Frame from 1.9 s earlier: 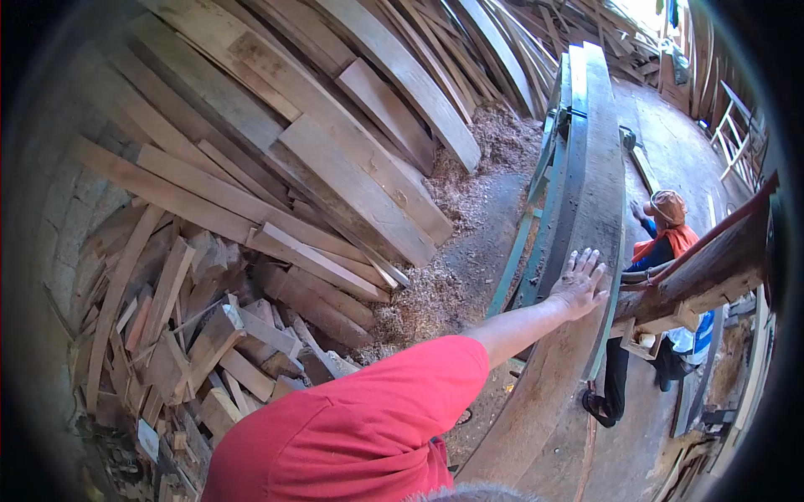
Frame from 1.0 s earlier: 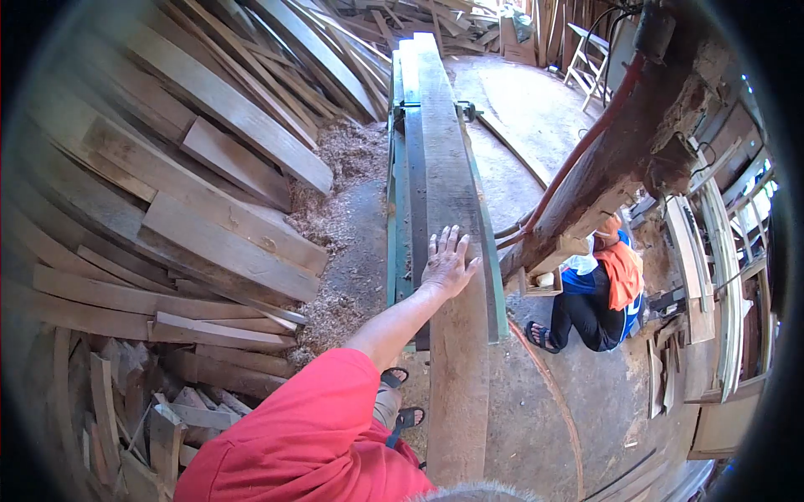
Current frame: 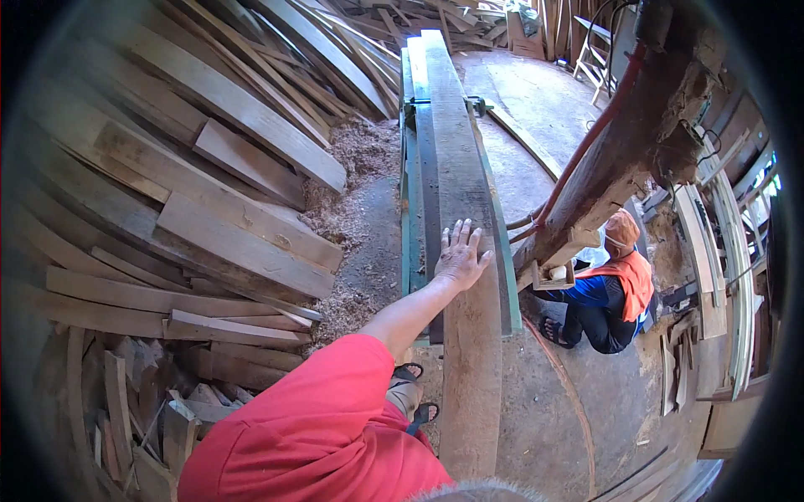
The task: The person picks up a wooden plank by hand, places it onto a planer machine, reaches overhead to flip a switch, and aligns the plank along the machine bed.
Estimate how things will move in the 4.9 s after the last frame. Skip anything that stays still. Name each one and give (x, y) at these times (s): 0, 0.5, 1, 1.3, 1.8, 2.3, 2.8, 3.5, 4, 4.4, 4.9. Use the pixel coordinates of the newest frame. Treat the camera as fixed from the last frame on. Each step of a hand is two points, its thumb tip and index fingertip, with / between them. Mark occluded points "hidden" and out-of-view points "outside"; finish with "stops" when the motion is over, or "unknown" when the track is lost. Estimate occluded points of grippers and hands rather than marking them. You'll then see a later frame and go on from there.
long wooden plank: (466, 213) (467, 213) (464, 214) (464, 213) (463, 213) (464, 213) (471, 217) (483, 288) (468, 283) (474, 285) (481, 292)

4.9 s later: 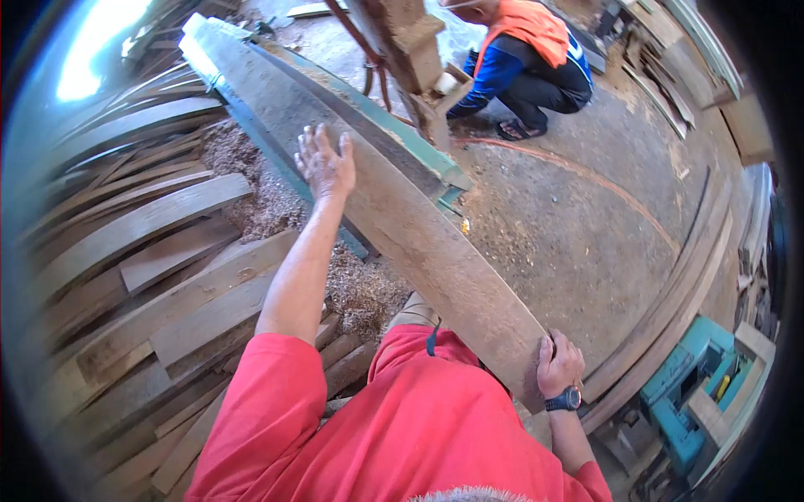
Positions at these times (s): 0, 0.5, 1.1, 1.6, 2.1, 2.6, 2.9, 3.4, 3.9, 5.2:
long wooden plank: (362, 179) (364, 178) (365, 179) (363, 179) (363, 178) (381, 188) (381, 190) (366, 183) stops

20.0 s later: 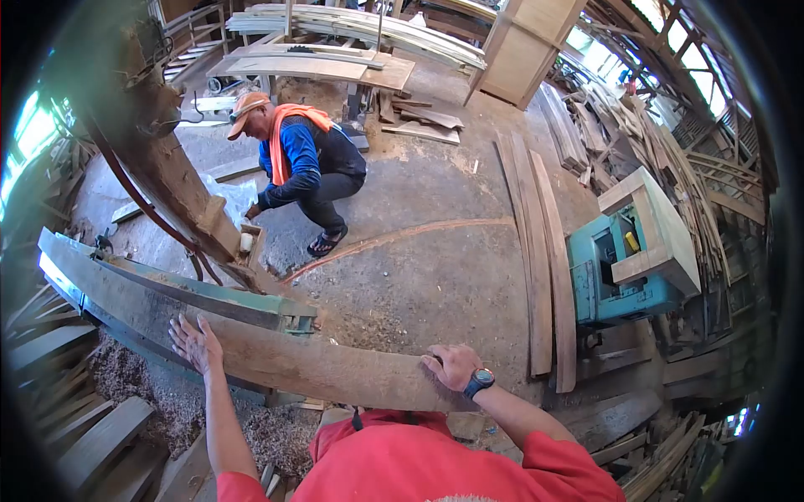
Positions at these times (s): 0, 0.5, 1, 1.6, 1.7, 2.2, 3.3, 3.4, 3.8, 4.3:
long wooden plank: (232, 348) (236, 348) (247, 347) (245, 342) (245, 343) (243, 351) (218, 340) (219, 340) (222, 339) (237, 339)
right hand: (425, 360)/(434, 356) (428, 359)/(437, 357) (426, 360)/(435, 356) (379, 338)/(379, 328) (354, 338)/(354, 325) (303, 349)/(306, 332) stops

